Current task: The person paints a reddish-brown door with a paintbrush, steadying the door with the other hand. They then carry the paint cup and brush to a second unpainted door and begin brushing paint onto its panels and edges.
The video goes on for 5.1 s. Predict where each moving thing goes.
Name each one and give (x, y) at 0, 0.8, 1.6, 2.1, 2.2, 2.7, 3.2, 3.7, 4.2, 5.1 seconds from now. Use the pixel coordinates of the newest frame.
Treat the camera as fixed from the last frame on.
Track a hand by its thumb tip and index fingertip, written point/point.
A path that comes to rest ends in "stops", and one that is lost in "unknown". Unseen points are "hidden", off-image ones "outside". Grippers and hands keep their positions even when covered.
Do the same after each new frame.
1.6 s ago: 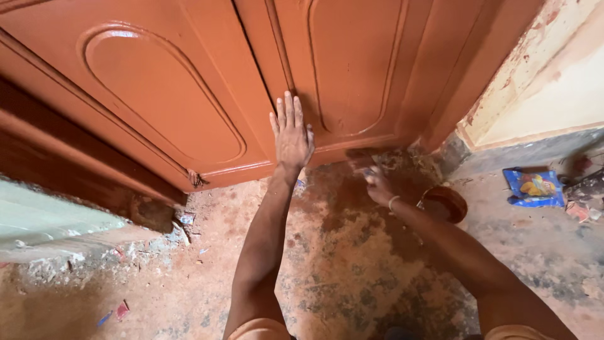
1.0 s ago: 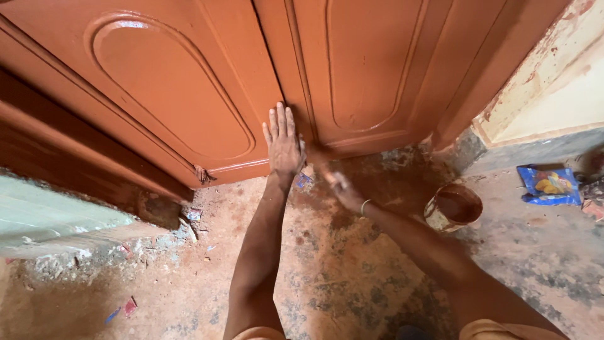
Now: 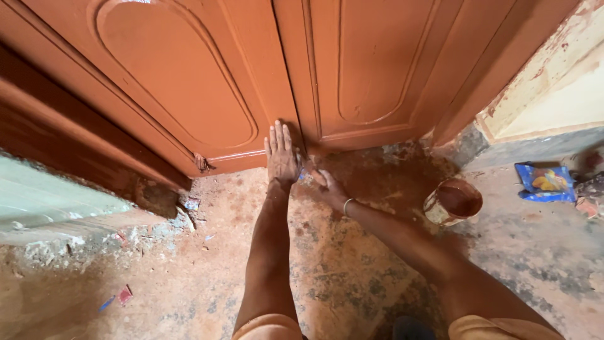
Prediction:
wide paintbrush: (314, 167) (362, 134) (412, 84) (314, 70) (317, 109) (308, 56) (283, 137) (270, 59) (284, 150) (316, 127)
left hand: (299, 144)/(284, 117) (296, 146)/(281, 117) (295, 127)/(279, 101) (288, 98)/(268, 68) (286, 110)/(268, 79) (276, 109)/(255, 81) (255, 115)/(232, 90) (250, 120)/(227, 95) (247, 125)/(224, 97) (276, 112)/(257, 84)
right hand: (320, 175)/(318, 166) (356, 155)/(368, 128) (392, 116)/(405, 96) (324, 128)/(323, 100) (320, 142)/(314, 114) (309, 117)/(307, 92) (293, 160)/(281, 135) (285, 127)/(279, 102) (289, 165)/(282, 144) (321, 147)/(319, 128)

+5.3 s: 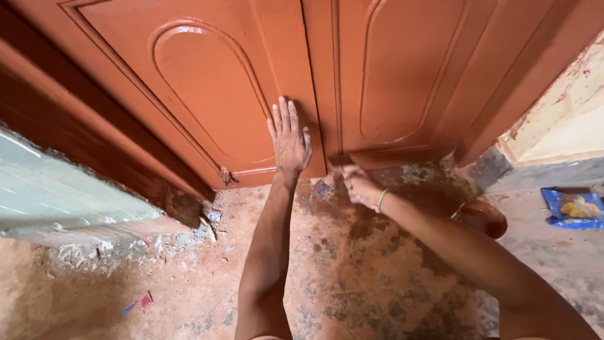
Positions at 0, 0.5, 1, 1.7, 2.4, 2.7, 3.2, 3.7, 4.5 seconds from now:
wide paintbrush: (343, 164) (334, 72) (351, 149) (372, 157) (413, 79) (396, 167) (448, 38) (389, 167) (350, 81)
left hand: (304, 129)/(288, 101) (297, 131)/(282, 104) (312, 130)/(298, 102) (330, 128)/(316, 99) (342, 126)/(329, 96) (339, 127)/(326, 97) (338, 130)/(326, 100) (334, 127)/(320, 99) (310, 132)/(293, 106)
right hand: (344, 172)/(338, 160) (342, 142)/(341, 120) (351, 172)/(351, 158) (374, 172)/(375, 155) (406, 138)/(410, 115) (395, 173)/(395, 161) (436, 104)/(442, 81) (388, 171)/(388, 162) (360, 123)/(358, 105)

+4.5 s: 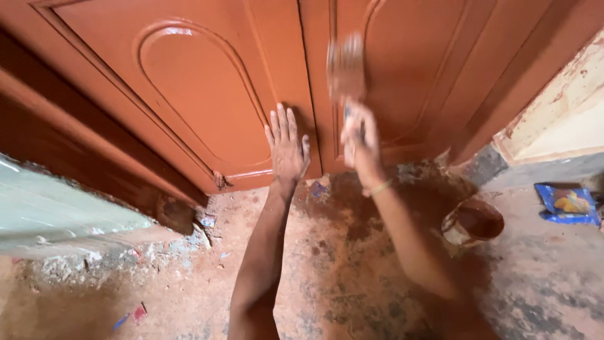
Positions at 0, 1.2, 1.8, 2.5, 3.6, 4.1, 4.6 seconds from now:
wide paintbrush: (347, 83) (322, 179) (334, 126) (347, 104) (331, 114) (335, 153) (334, 123)
left hand: (305, 134)/(288, 108) (292, 138)/(273, 115) (298, 136)/(280, 113) (303, 137)/(284, 113) (302, 135)/(283, 112) (293, 141)/(301, 112) (294, 134)/(295, 135)
right hand: (358, 126)/(356, 107) (324, 179)/(326, 169) (342, 165)/(341, 150) (347, 162)/(350, 141) (339, 168)/(341, 149) (340, 169)/(335, 163) (337, 170)/(341, 147)

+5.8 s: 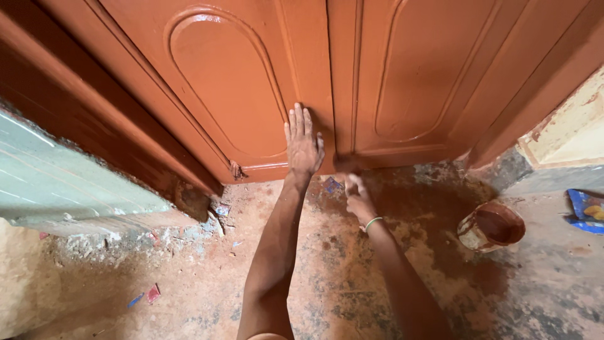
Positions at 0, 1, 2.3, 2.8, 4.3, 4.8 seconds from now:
wide paintbrush: (346, 167) (323, 181) (337, 94) (333, 186) (339, 99) (332, 165)
left hand: (317, 133)/(303, 106) (303, 136)/(287, 109) (301, 141)/(285, 115) (306, 140)/(290, 114) (301, 141)/(285, 117) (303, 136)/(286, 113)
right hand: (347, 189)/(346, 160) (328, 190)/(325, 162) (338, 160)/(338, 133) (330, 183)/(331, 170) (336, 166)/(341, 143) (332, 183)/(330, 163)

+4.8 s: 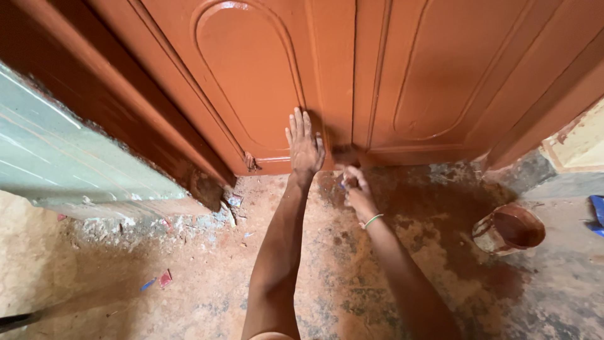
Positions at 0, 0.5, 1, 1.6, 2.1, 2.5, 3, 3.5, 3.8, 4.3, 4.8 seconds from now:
wide paintbrush: (346, 161) (358, 95) (355, 148) (345, 144) (355, 105) (350, 151) (355, 108) (346, 176) (355, 116) (351, 159) (366, 80)
right hand: (346, 178)/(345, 158) (357, 160)/(361, 136) (352, 168)/(348, 152) (348, 167)/(346, 161) (363, 157)/(357, 152) (359, 165)/(355, 166) (360, 161)/(355, 157) (352, 169)/(350, 163) (361, 159)/(355, 158) (358, 164)/(355, 165) (378, 126)/(365, 112)

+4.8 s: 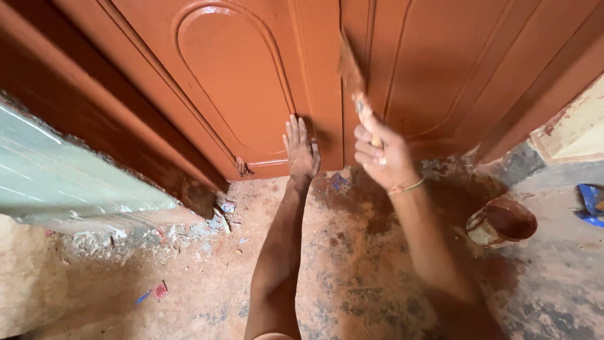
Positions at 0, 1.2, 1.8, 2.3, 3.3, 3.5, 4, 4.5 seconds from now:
wide paintbrush: (354, 80) (399, 69) (385, 168) (378, 85) (357, 101) (356, 142) (360, 112) (364, 173)
left hand: (314, 139)/(299, 113) (336, 139)/(323, 114) (341, 141)/(329, 116) (335, 148)/(323, 122) (332, 149)/(319, 122) (332, 146)/(318, 120) (324, 149)/(310, 123) (324, 149)/(310, 123)
right hand: (369, 126)/(355, 113) (393, 141)/(398, 122) (380, 171)/(380, 162) (370, 155)/(372, 143) (355, 156)/(356, 143) (346, 161)/(349, 157) (353, 155)/(354, 143) (362, 187)/(362, 176)

